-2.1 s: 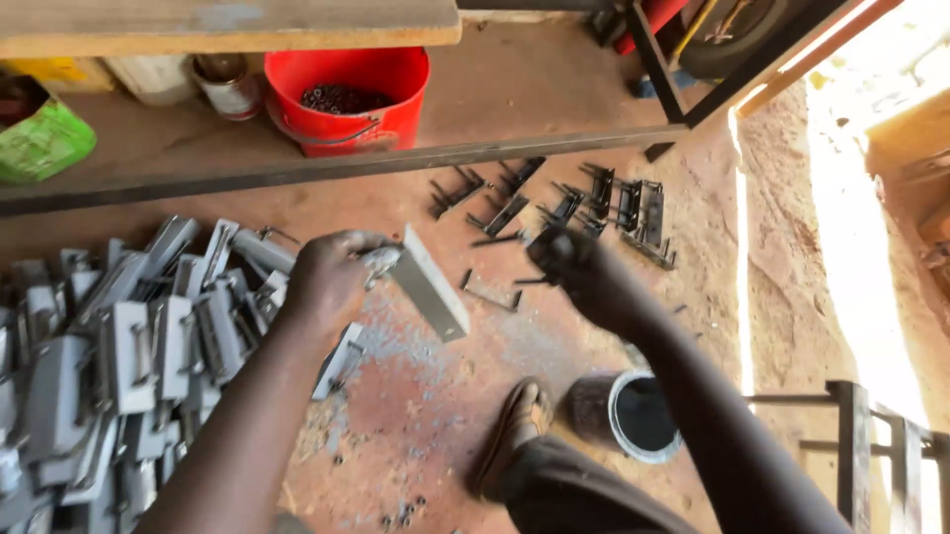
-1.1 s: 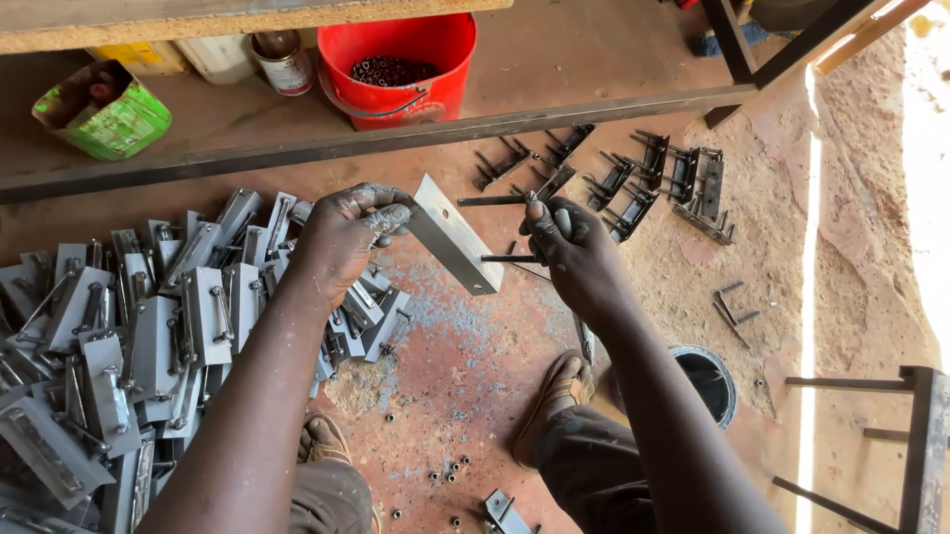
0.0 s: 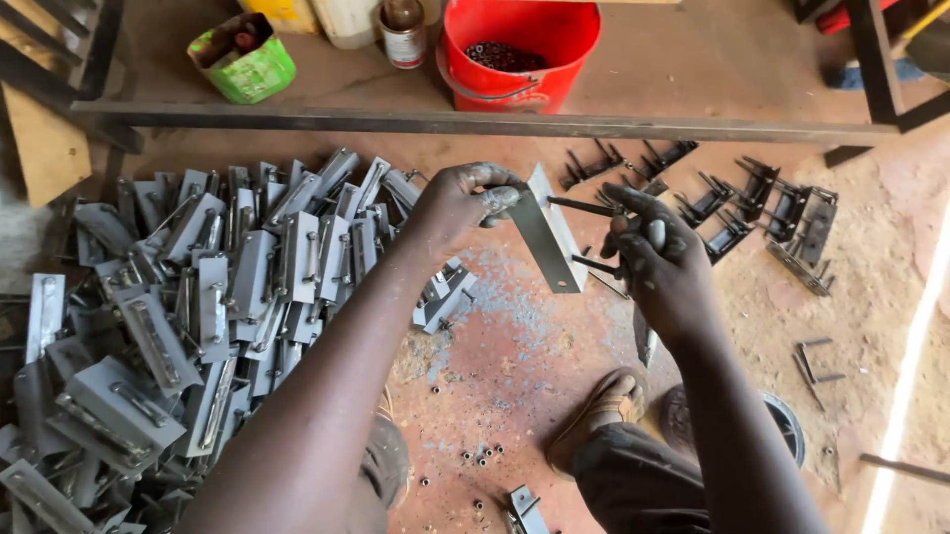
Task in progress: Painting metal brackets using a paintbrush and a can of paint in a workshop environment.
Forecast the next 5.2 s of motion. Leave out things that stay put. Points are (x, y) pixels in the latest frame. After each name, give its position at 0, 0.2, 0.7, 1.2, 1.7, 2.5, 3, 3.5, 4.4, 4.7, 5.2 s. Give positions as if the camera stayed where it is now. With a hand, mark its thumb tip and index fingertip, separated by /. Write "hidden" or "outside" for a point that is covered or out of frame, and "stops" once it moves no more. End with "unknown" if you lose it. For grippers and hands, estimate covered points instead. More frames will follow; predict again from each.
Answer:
grey metal angle bracket: (548, 230) (547, 228) (545, 231) (545, 239) (544, 244) (539, 249) (534, 252) (538, 248) (582, 281) (575, 279) (554, 276)
narrow dark U-shaped bolt piece: (612, 240) (614, 241) (616, 243) (609, 248) (610, 250) (612, 255) (610, 257) (609, 253) (555, 313) stops
dark U-shaped bolt piece: (812, 369) (812, 369) (812, 369) (812, 369) (812, 369) (812, 369) (812, 369) (812, 369) (812, 369) (808, 361) (678, 289)
left hand: (518, 193)/(520, 184) (515, 192)/(519, 184) (513, 191)/(518, 185) (513, 195)/(517, 189) (515, 198)/(518, 191) (515, 200)/(519, 194) (515, 203)/(521, 196) (515, 198)/(520, 191) (562, 260)/(568, 256) (549, 264)/(554, 256) (521, 261)/(526, 247)
right hand: (613, 226)/(608, 197) (615, 219)/(603, 198) (628, 214)/(613, 204) (617, 218)/(601, 215) (617, 223)/(600, 216) (622, 224)/(600, 216) (619, 229)/(600, 222) (627, 224)/(607, 215) (761, 321)/(763, 332) (800, 377)/(791, 368) (677, 293)/(678, 297)

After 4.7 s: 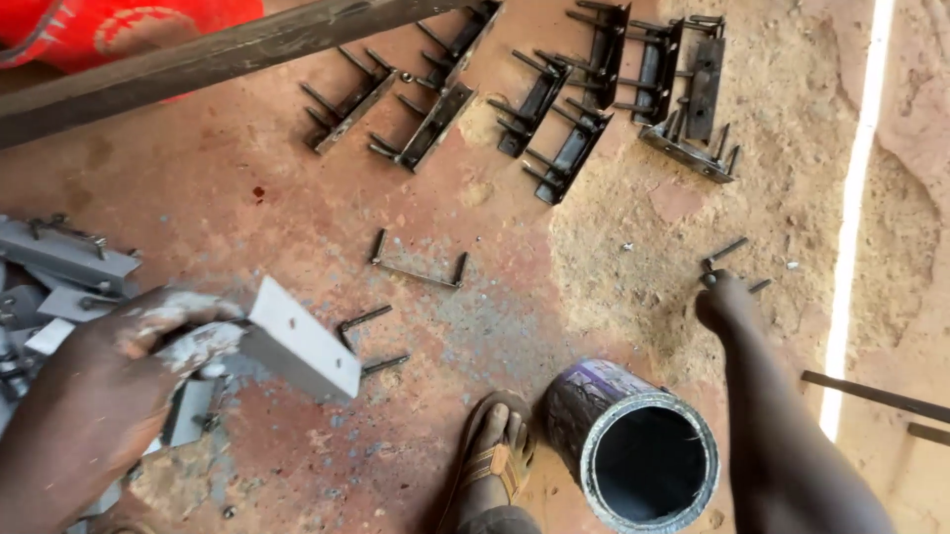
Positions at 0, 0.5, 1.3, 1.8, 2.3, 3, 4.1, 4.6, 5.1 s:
grey metal angle bracket: (301, 340) (237, 368) outside outside outside outside outside outside outside
dark U-shaped bolt piece: (724, 276) (532, 241) outside outside outside outside outside outside outside
left hand: (227, 345)/(241, 321) (134, 385)/(148, 347) outside outside outside outside outside outside outside
right hand: (718, 301)/(708, 285) (533, 245)/(541, 247) outside outside outside outside outside outside outside

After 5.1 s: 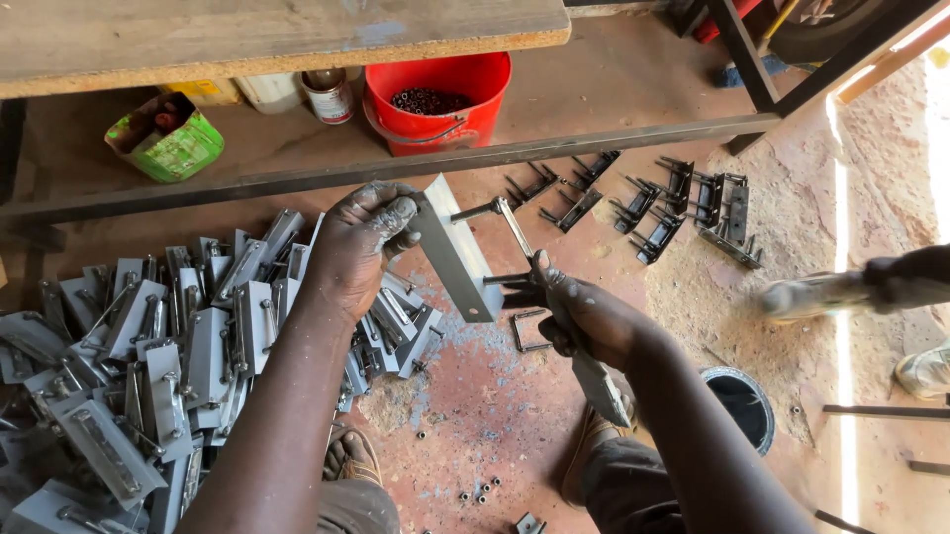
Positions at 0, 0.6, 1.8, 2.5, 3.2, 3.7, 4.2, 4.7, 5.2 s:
grey metal angle bracket: (456, 249) (464, 244) (475, 261) (480, 257) (471, 241) (481, 252) (491, 250) (495, 217) (484, 210)
grey paint-covered paintbrush: (589, 368) (565, 375) (565, 373) (560, 364) (544, 360) (546, 355) (565, 349) (583, 254) (576, 263)
dark U-shaped bolt piece: (514, 240) (508, 243) (484, 257) (489, 254) (482, 247) (484, 255) (490, 254) (491, 232) (485, 241)
left hand: (410, 202)/(410, 195) (409, 205)/(410, 197) (462, 242)/(418, 233) (459, 242)/(426, 235) (448, 231)/(417, 222) (452, 248)/(422, 239) (458, 253)/(426, 243) (423, 202)/(418, 177) (396, 200)/(398, 196)
right hand: (531, 253)/(510, 296) (531, 271)/(513, 295) (515, 264)/(532, 293) (516, 262)/(538, 292) (519, 252)/(527, 276) (511, 258)/(529, 275) (519, 256)/(554, 262) (522, 239)/(570, 226) (512, 249)/(561, 228)

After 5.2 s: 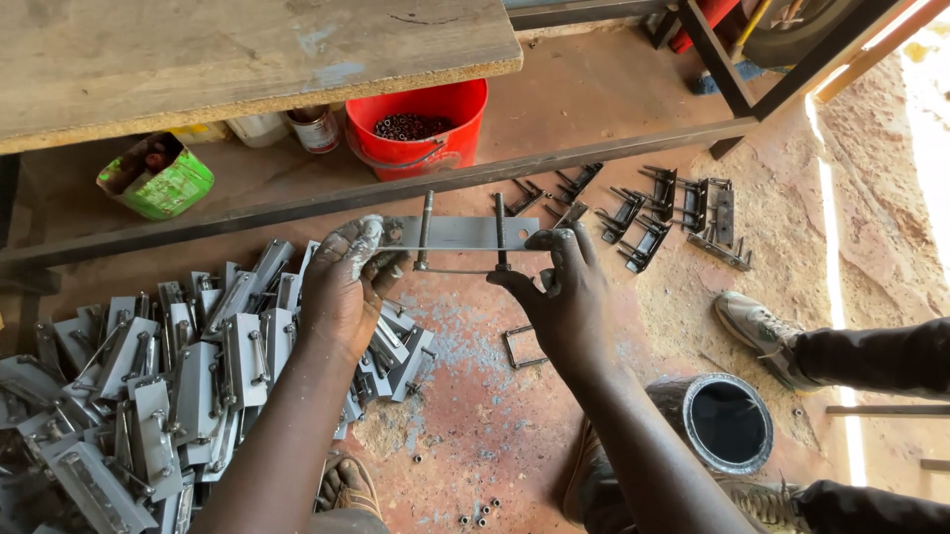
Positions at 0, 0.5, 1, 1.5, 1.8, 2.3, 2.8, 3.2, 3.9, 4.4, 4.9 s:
grey metal angle bracket: (457, 233) (454, 247) (452, 316) (448, 323) (446, 336) (482, 281) (451, 282) (468, 276) (400, 284) (396, 318) (390, 329)
grey paint-covered paintbrush: (549, 280) (545, 285) (589, 341) (533, 398) (507, 425) (494, 400) (497, 404) (492, 401) (525, 385) (523, 334) (514, 278)
dark U-shaped bolt piece: (460, 263) (462, 274) (465, 311) (459, 331) (453, 342) (479, 311) (459, 317) (471, 301) hidden hidden hidden
left hand: (372, 227)/(374, 223) (387, 236)/(384, 243) (444, 291)/(444, 287) (435, 292)/(437, 287) (436, 292)/(428, 282) (467, 302)/(460, 314) (450, 295)/(457, 322) (464, 298)/(472, 342) (401, 300)/(378, 318) (394, 310)/(350, 334) (398, 315)/(349, 342)
right hand: (485, 270)/(533, 247) (487, 277)/(524, 255) (479, 314)/(475, 287) (471, 322)/(475, 329) (451, 325)/(453, 346) (482, 295)/(476, 317) (459, 298)/(458, 319) (478, 298)/(473, 317) (484, 300)/(481, 294) (513, 273)/(531, 307) (536, 265)/(532, 270)

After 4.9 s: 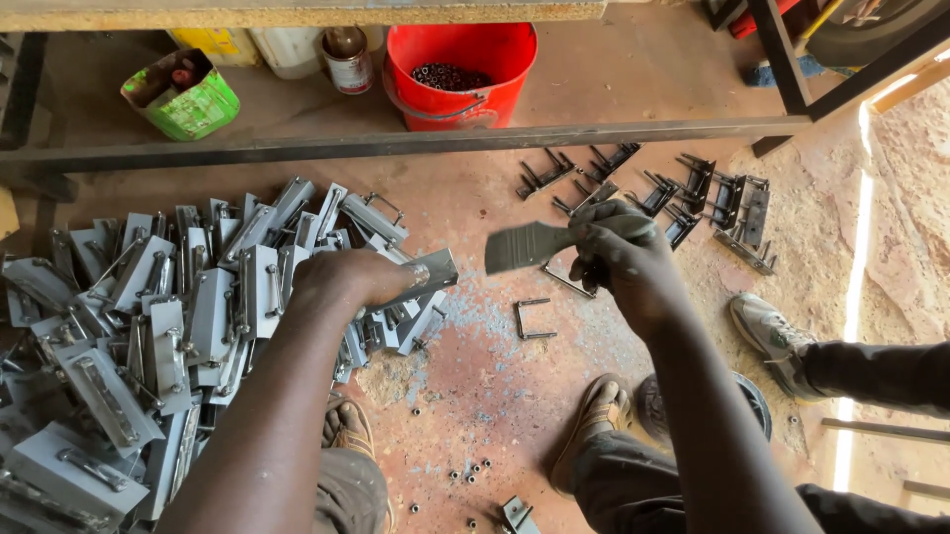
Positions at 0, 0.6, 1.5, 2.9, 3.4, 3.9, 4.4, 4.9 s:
grey metal angle bracket: (416, 277) (450, 290) (430, 296) (429, 173) (409, 155) (475, 268) (486, 263) (484, 265)
grey paint-covered paintbrush: (552, 242) (536, 272) (496, 275) (553, 213) (581, 195) (546, 233) (587, 195) (541, 199)
left hand: (427, 264)/(371, 285) (453, 279)/(410, 282) (428, 280)/(383, 293) (463, 223)/(396, 155) (407, 153)/(431, 184) (467, 230)/(468, 294) (467, 228)/(477, 298) (464, 223)/(487, 296)
right hand: (578, 231)/(571, 236) (543, 249)/(545, 268) (505, 273)/(511, 265) (599, 203)/(600, 219) (619, 198)/(615, 206) (571, 214)/(562, 237) (607, 189)/(605, 198) (575, 199)/(567, 198)

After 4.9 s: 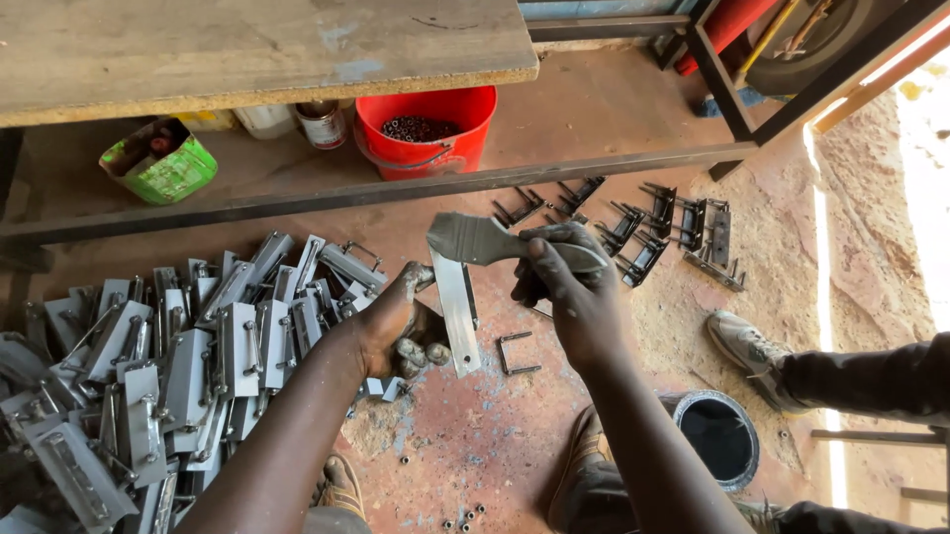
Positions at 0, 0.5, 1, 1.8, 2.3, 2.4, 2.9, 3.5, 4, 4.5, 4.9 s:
grey metal angle bracket: (457, 309) (422, 254) (445, 289) (431, 272) (447, 285) (455, 277) (442, 261) (445, 258) (453, 274) (461, 275) (462, 281)
grey paint-covered paintbrush: (502, 245) (495, 283) (523, 222) hidden hidden hidden (568, 308) (533, 339) (534, 358) (529, 345) (539, 348)
wide dark U-shaped bolt piece: (544, 307) (544, 307) (544, 307) (544, 307) (529, 328) (537, 327) (515, 238) (472, 253) (475, 265) (441, 265) (434, 271)
left hand: (435, 269)/(463, 339) (400, 234)/(440, 294) (429, 256)/(447, 326) (413, 246)/(441, 310) (435, 257)/(457, 324) (445, 248)/(465, 311) (404, 233)/(432, 251) (415, 223)/(451, 298) (431, 229)/(460, 311) (443, 234)/(473, 299) (432, 248)/(469, 306)
right hand: (532, 242)/(526, 241) (526, 270)/(521, 280) (580, 219)/(566, 228) (554, 340)/(562, 351) (533, 360)/(545, 373) (528, 377)/(542, 375) (535, 216)/(534, 239) (500, 247)/(492, 261) (492, 282)/(481, 278) (468, 274)/(498, 258) (448, 280)/(475, 260)

